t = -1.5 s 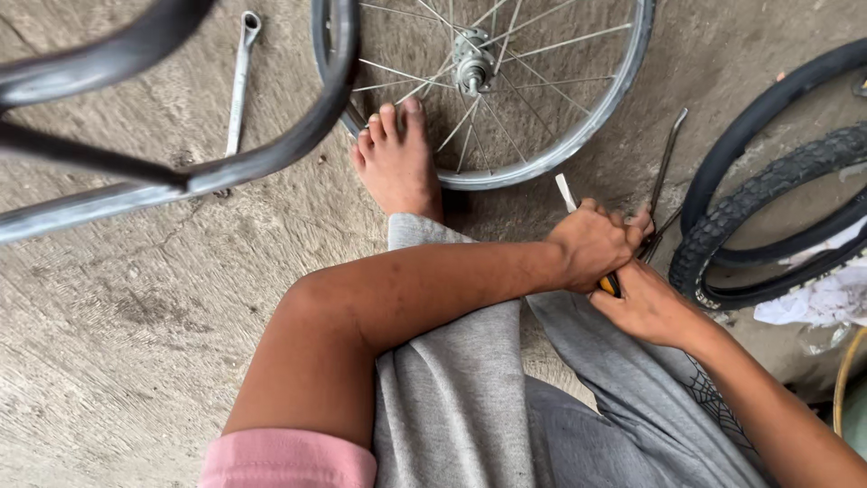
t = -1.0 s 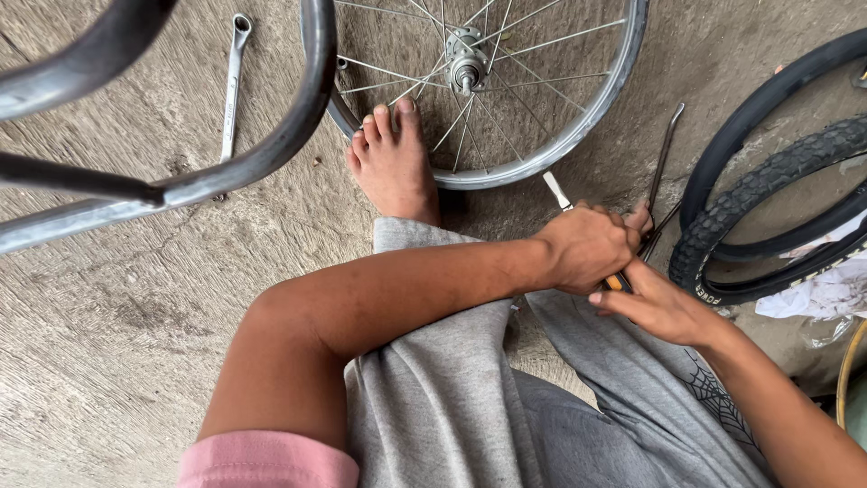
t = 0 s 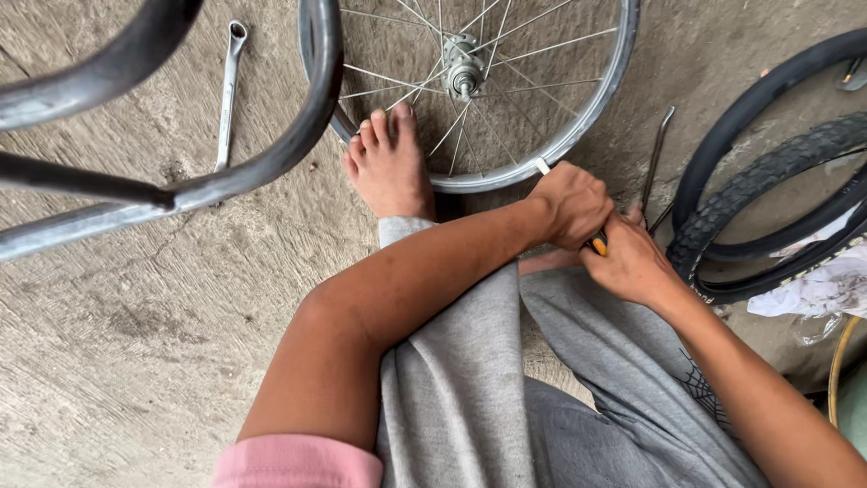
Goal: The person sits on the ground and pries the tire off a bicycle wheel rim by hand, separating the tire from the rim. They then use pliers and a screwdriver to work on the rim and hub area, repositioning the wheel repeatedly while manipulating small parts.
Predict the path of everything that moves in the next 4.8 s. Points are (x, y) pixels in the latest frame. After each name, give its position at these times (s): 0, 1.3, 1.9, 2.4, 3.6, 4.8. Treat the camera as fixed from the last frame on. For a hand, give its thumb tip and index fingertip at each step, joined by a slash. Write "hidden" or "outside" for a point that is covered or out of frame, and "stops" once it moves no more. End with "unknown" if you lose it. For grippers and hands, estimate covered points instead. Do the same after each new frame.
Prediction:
silver spoked bicycle wheel: (465, 62) (465, 62) (465, 62) (465, 62) (445, 62) (421, 65)
pliers with orange and black handles: (576, 214) (575, 219) (572, 224) (585, 228) (574, 214) (558, 216)
left hand: (588, 228)/(581, 215) (587, 223)/(577, 215) (582, 238)/(593, 207) (597, 245)/(610, 208) (533, 158)/(536, 120) (498, 190)/(497, 158)
right hand: (586, 251)/(600, 220) (580, 259)/(588, 215) (583, 274)/(613, 228) (594, 266)/(607, 208) (584, 246)/(594, 217) (570, 253)/(586, 230)

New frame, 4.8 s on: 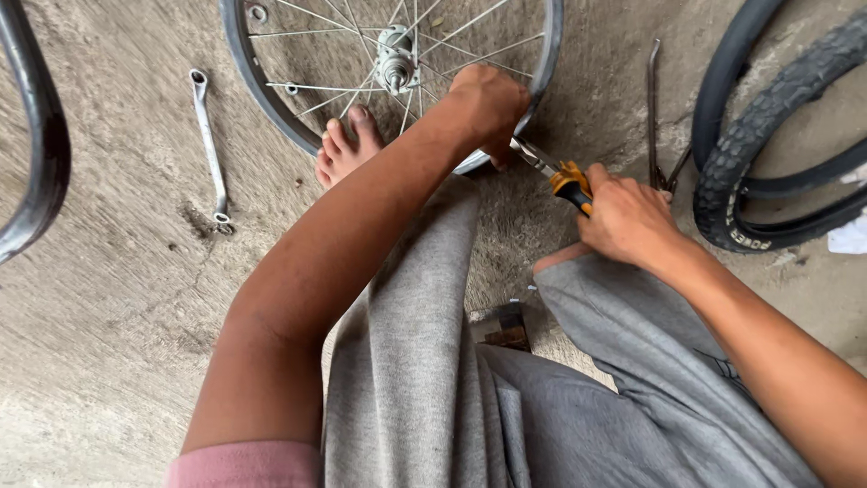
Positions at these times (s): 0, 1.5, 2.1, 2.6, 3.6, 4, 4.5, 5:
silver spoked bicycle wheel: (396, 57) (384, 56) (398, 59) (413, 58) (408, 55) (404, 55) (398, 55) (398, 60)
pliers with orange and black handles: (566, 180) (554, 181) (556, 198) (559, 199) (556, 189) (554, 182) (550, 184) (540, 201)
left hand: (496, 165)/(491, 132) (488, 171)/(483, 125) (486, 179)/(488, 126) (508, 172)/(513, 123) (510, 166)/(496, 129) (507, 164)/(496, 127) (504, 167)/(491, 129) (495, 177)/(487, 130)
right hand: (585, 218)/(600, 190) (572, 216)/(570, 169) (566, 239)/(577, 179) (568, 240)/(582, 185) (567, 221)/(580, 200) (564, 209)/(576, 189) (559, 218)/(570, 195) (545, 238)/(557, 206)

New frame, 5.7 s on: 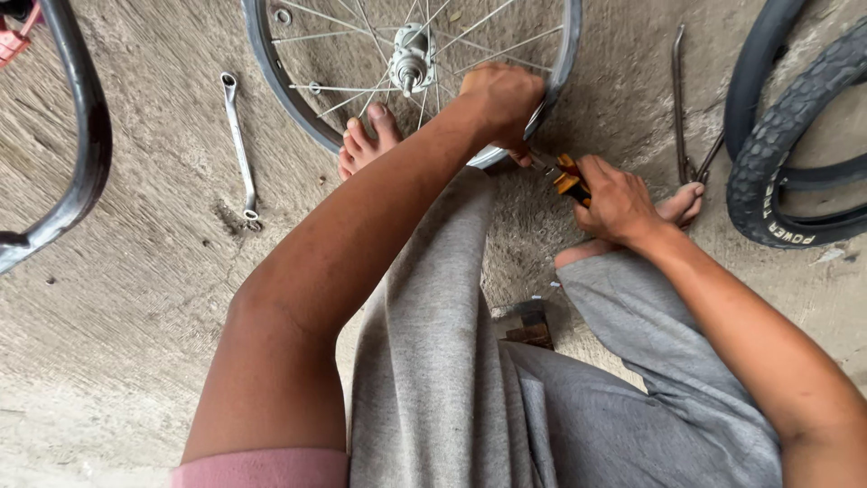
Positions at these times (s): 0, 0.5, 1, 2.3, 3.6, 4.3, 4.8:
silver spoked bicycle wheel: (412, 58) (400, 57) outside outside (498, 86) (378, 99) (309, 109)
pliers with orange and black handles: (566, 176) (609, 179) (611, 150) (615, 161) stops
left hand: (523, 169)/(520, 115) (526, 148)/(504, 121) (581, 199)/(610, 151) outside (409, 125)/(420, 88) outside outside
right hand: (575, 203)/(579, 171) (622, 217)/(626, 157) (613, 177)/(627, 127) (585, 142)/(585, 99) outside (625, 0)/outside (620, 191)/(650, 154)

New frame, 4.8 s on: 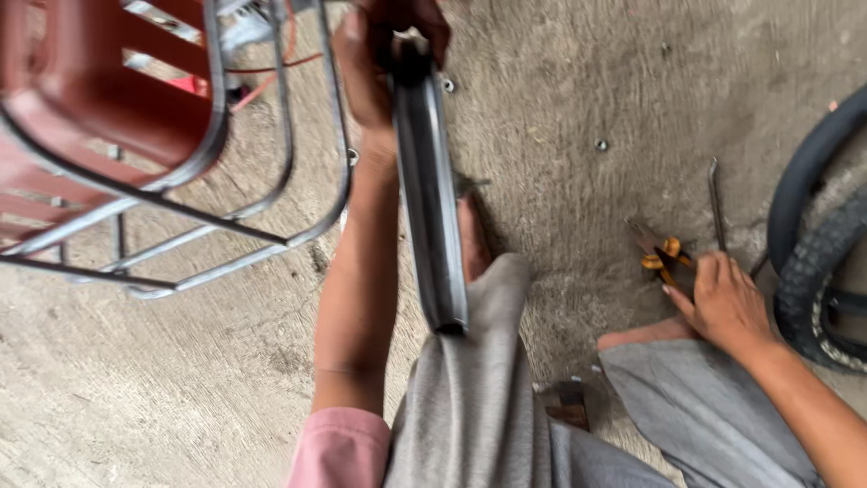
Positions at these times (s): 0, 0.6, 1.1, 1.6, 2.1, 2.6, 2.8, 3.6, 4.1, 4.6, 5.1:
silver spoked bicycle wheel: (428, 187) (485, 169) (480, 164) (490, 165) (525, 153) (555, 143) (556, 142) (545, 180) (533, 179) (535, 178) (533, 185)
pliers with orange and black handles: (661, 258) (655, 257) (657, 262) (643, 275) (758, 292) (727, 284) (732, 291) (742, 275) (798, 274) (780, 279) (797, 295)
left hand: (343, 23)/(423, 18) (478, 16)/outside outside outside unknown
right hand: (669, 290)/(701, 260) (667, 296)/(678, 262) (678, 293)/(681, 274) (679, 310)/(673, 283) (809, 381)/(797, 322) (796, 377)/(798, 316) (794, 379)/(804, 319) (755, 323)/(798, 278) (749, 336)/(796, 269) (754, 342)/(793, 284) (777, 352)/(797, 299)

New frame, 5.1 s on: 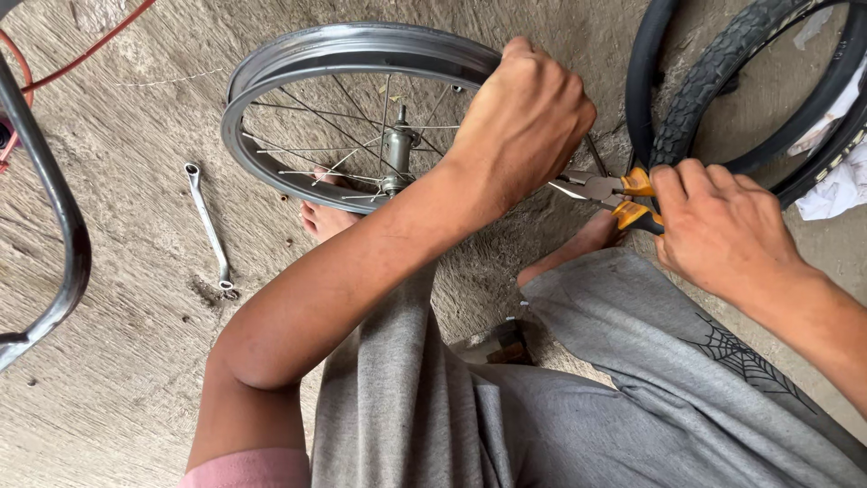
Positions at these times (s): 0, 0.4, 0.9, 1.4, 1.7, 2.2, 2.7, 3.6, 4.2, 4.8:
silver spoked bicycle wheel: (398, 141) (398, 146) (347, 117) (308, 181) (340, 169) (335, 132) (364, 128) (417, 130) stops
pliers with orange and black handles: (631, 198) (631, 202) (626, 225) (596, 248) (601, 253) (602, 223) (592, 227) (591, 224) (594, 222) (607, 205)
left hand: (572, 122)/(534, 123) (571, 138)/(521, 146) (501, 117)/(461, 111) (296, 119)/(260, 122) (342, 86)/(299, 114) (493, 28)/(450, 41) (525, 15)/(501, 15) (592, 106)/(570, 89) (566, 284)/(523, 259) (585, 180)/(590, 194)
right hand: (664, 238)/(669, 184) (669, 229)/(668, 185) (657, 263)/(646, 188) (625, 285)/(610, 222) (628, 295)/(607, 221) (640, 272)/(627, 183) (598, 265)/(597, 214) (611, 268)/(584, 217) (622, 262)/(600, 213) (633, 243)/(614, 192)

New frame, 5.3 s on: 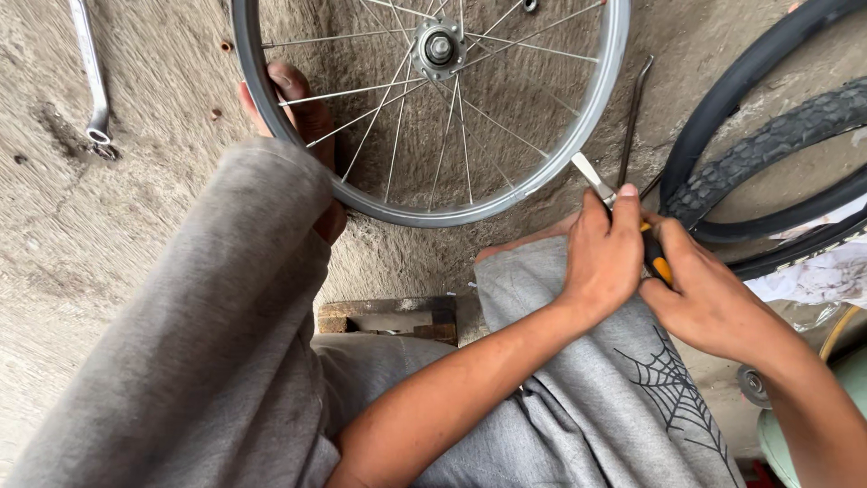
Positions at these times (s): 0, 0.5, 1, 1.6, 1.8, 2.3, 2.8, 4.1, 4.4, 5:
silver spoked bicycle wheel: (438, 50) (438, 50) (438, 50) (444, 50) (448, 50) (455, 53) (456, 72) (399, 90) (414, 67) (630, 23)
pliers with orange and black handles: (631, 225) (638, 236) (643, 241) (633, 225) (636, 223) (634, 211) (616, 192) (577, 190) (596, 197) (595, 211)
left hand: (628, 186)/(614, 200) (632, 194)/(609, 205) (638, 204)/(624, 214) (643, 188)/(619, 203) (646, 188)/(620, 205) (644, 180)/(614, 201) (623, 189)/(594, 163) (498, 185)/(505, 155) (535, 177)/(537, 141) (630, 210)/(712, 95)
right hand: (643, 279)/(649, 222) (655, 296)/(650, 223) (660, 306)/(660, 230) (649, 280)/(667, 233) (652, 276)/(666, 229) (645, 263)/(664, 218) (618, 213)/(631, 191) (571, 209)/(583, 193) (585, 213)/(596, 185) (574, 226)/(562, 212)

